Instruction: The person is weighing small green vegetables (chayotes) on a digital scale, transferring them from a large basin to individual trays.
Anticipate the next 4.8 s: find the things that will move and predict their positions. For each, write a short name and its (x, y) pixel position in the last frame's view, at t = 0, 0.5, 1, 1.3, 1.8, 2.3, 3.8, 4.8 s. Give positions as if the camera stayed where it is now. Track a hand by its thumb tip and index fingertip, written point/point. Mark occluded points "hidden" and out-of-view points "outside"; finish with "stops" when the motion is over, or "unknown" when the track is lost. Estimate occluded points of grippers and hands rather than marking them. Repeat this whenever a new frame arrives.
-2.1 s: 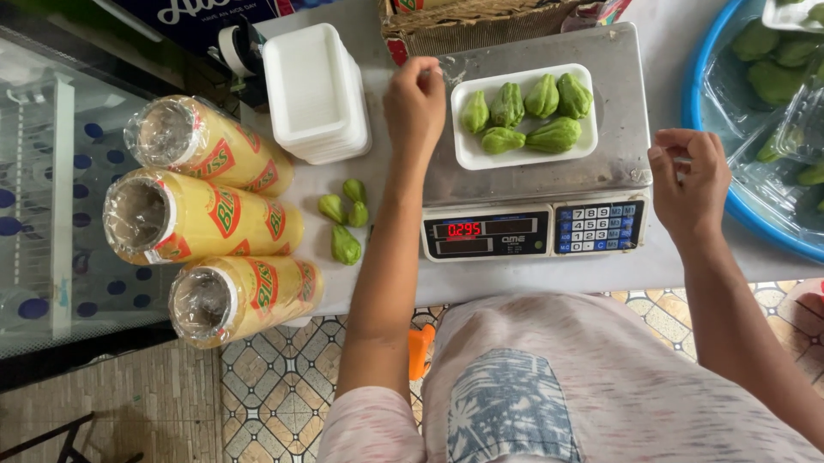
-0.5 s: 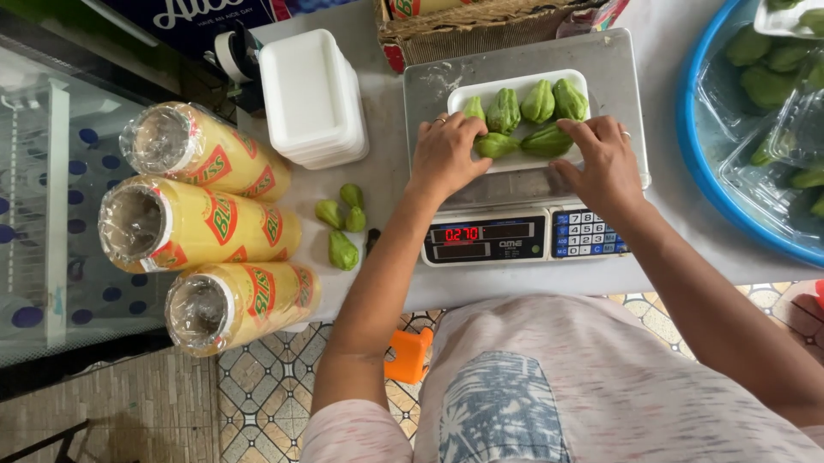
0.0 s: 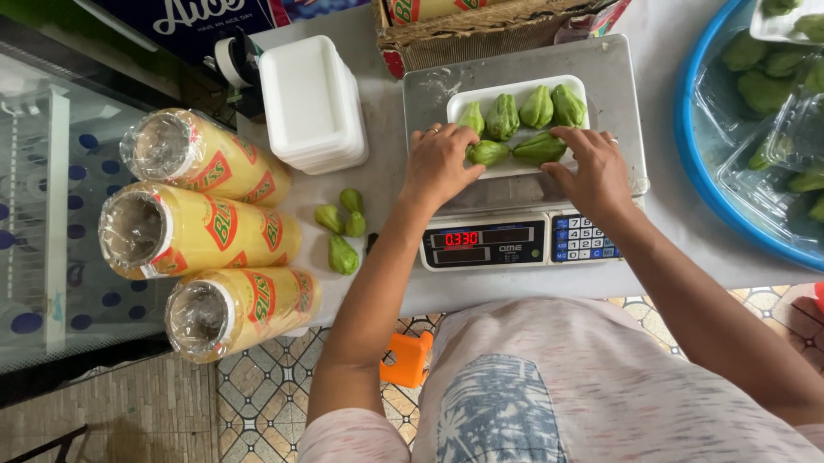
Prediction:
dark ridged chayote: (502, 117) (502, 117) (502, 117) (502, 117) (502, 117) (511, 110) (480, 103) (372, 155)
light green chayote: hidden hidden hidden hidden hidden hidden (777, 91) (493, 112)
left hand: (480, 169)/(475, 145) (479, 169)/(477, 145) (391, 120)/(379, 153) (385, 122)/(374, 155) (505, 130)/(499, 93) (510, 138)/(510, 92) (449, 100)/(458, 47) (371, 122)/(386, 127)
right hand: (543, 167)/(553, 128) (544, 170)/(565, 128) (594, 146)/(630, 115) (608, 140)/(633, 119) (626, 150)/(638, 130) (661, 159)/(674, 137) (807, 91)/(782, 75) (486, 113)/(496, 98)

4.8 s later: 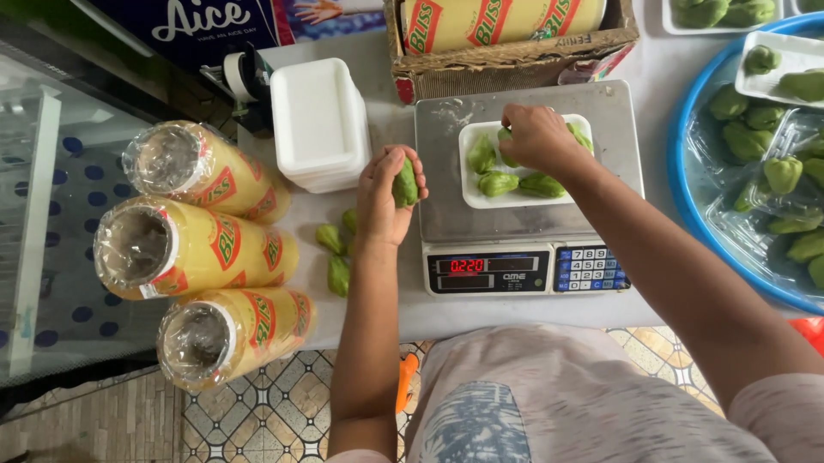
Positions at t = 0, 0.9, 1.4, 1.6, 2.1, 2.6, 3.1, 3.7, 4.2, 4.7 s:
dark ridged chayote: (404, 184) (405, 175) (405, 182) (429, 187) (616, 232) (767, 228) (767, 233) (767, 240) stops
light green chayote: (509, 145) (516, 156) (516, 156) (516, 156) (516, 156) (516, 156) (516, 156) (518, 153) (506, 125) (478, 142)
left hand: (400, 150)/(413, 156) (393, 140)/(413, 153) (379, 137)/(410, 158) (405, 144)/(436, 161) (612, 254)/(595, 196) (626, 274)/(634, 258) (511, 169)/(520, 143) (512, 169)/(527, 142) (517, 125)/(519, 109) (493, 149)/(480, 142)
right hand: (501, 145)/(509, 132) (568, 86)/(576, 103) (670, 106)/(653, 122) (640, 141)/(629, 155) (594, 251)/(593, 222) (751, 243)/(768, 236) (726, 205)/(744, 187) (545, 202)/(547, 171) (548, 200)/(547, 161) (524, 160)/(539, 134)

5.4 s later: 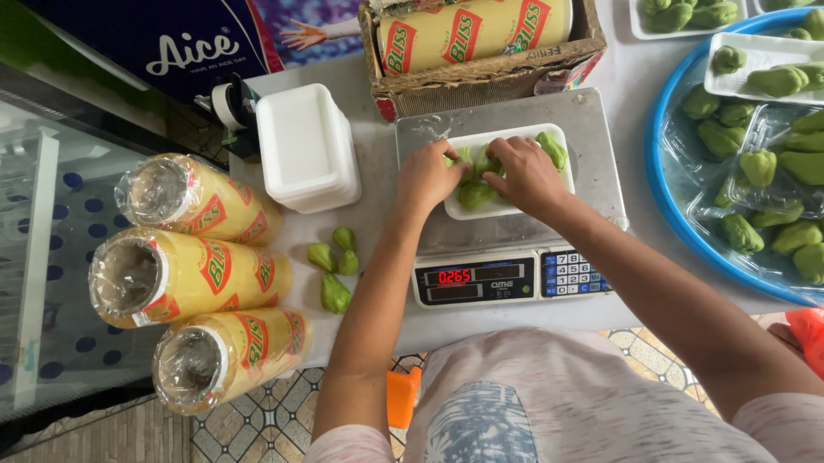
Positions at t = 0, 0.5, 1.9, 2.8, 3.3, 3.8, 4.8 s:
light green chayote: (453, 159) (451, 161) hidden (550, 164) (552, 163) (552, 163) (552, 156)
ridged green chayote: (551, 150) (548, 149) (523, 156) stops
left hand: (471, 166)/(456, 161) (470, 166)/(457, 162) (481, 160)/(490, 128) (527, 158)/(520, 137) (492, 147)/(489, 124) (317, 179)/(309, 217) (335, 194)/(318, 231)
right hand: (488, 175)/(492, 154) (540, 164)/(560, 142) (551, 111)/(555, 110) (551, 152)/(561, 148) (589, 122)/(594, 119) (672, 137)/(663, 143) (555, 152)/(563, 137)

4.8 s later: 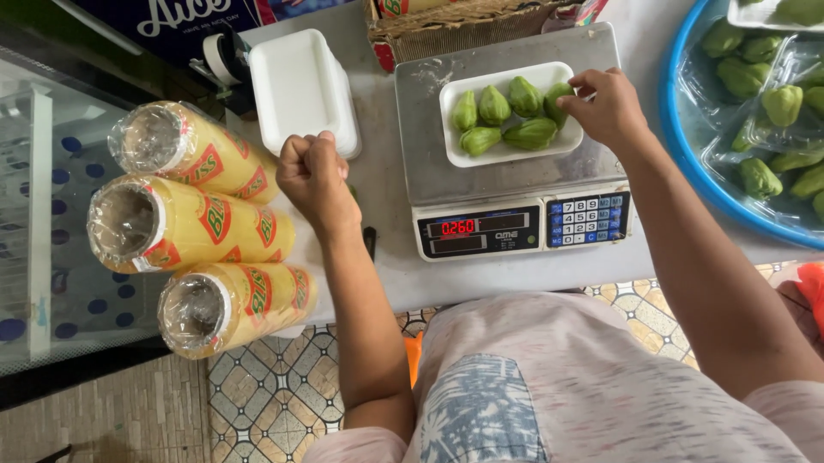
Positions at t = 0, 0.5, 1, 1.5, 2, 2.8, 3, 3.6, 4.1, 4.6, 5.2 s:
ridged green chayote: (524, 98) (524, 98) (533, 104) (535, 110) (532, 113) (525, 104) stops
left hand: (324, 140)/(308, 179) (331, 134)/(315, 173) (517, 113)/(545, 87) (520, 119)/(540, 103) (519, 124)/(538, 104) (329, 138)/(313, 176) (306, 160)/(291, 196) (344, 150)/(327, 189) (326, 168)/(310, 205) (331, 163)/(313, 201) (435, 142)/(416, 156)
right hand: (561, 100)/(570, 83) (559, 101)/(575, 89) (567, 87)/(575, 79) (568, 92)/(571, 80) (570, 92)/(568, 85) (701, 101)/(688, 110) (698, 113)/(685, 120) (581, 102)/(588, 81) (547, 93)/(560, 76) (552, 99)/(560, 88) (565, 103)/(584, 80)

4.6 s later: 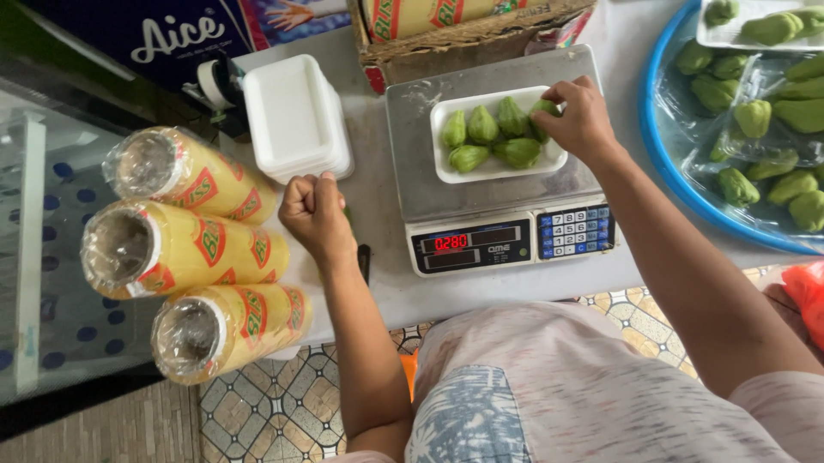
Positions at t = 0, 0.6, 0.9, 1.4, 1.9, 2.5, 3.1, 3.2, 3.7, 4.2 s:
light green chayote: (543, 117) (554, 117) (572, 138) (625, 147) (618, 157) (593, 160) (520, 153) (507, 159) (457, 186) (448, 202)
small dark chayote: (721, 12) (721, 12) (721, 12) (721, 12) (708, 18) (688, 28) (572, 145) (563, 151) (556, 119) (538, 124)
left hand: (327, 178)/(310, 215) (427, 156)/(409, 169) (583, 160)/(564, 114) (630, 165)/(609, 132) (640, 160)/(626, 141) (623, 143)/(621, 154) (558, 132)/(552, 129) (539, 139)/(537, 140) (448, 155)/(455, 173) (441, 171)/(448, 188)
right hand: (537, 113)/(544, 103) (549, 117)/(567, 95) (572, 135)/(574, 117) (685, 63)/(686, 54) (695, 16)/(703, 3) (710, 26)/(683, 18) (589, 172)/(567, 139) (577, 185)/(559, 148) (553, 142)/(565, 102) (536, 145)/(544, 115)

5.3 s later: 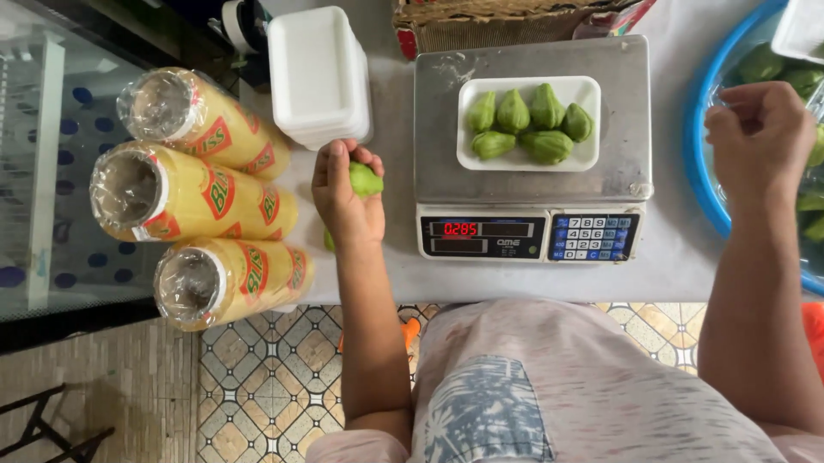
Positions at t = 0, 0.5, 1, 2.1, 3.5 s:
white foam tray of chayotes: (528, 123) (528, 123) (528, 123) outside outside
small dark chayote: (577, 122) (577, 122) (577, 122) outside outside
pear-shaped green chayote: (512, 112) (512, 112) (512, 112) outside outside
ridged green chayote: (546, 108) (546, 108) (546, 108) outside outside
long green chayote: (548, 147) (548, 147) (548, 147) outside outside
small light green chayote: (493, 144) (493, 144) (493, 144) outside outside
left hand: (337, 146)/(349, 149) (334, 145)/(349, 162) (456, 146)/(444, 129) outside outside
right hand: (721, 111)/(724, 99) (718, 123)/(710, 120) (612, 155)/(602, 144) outside outside

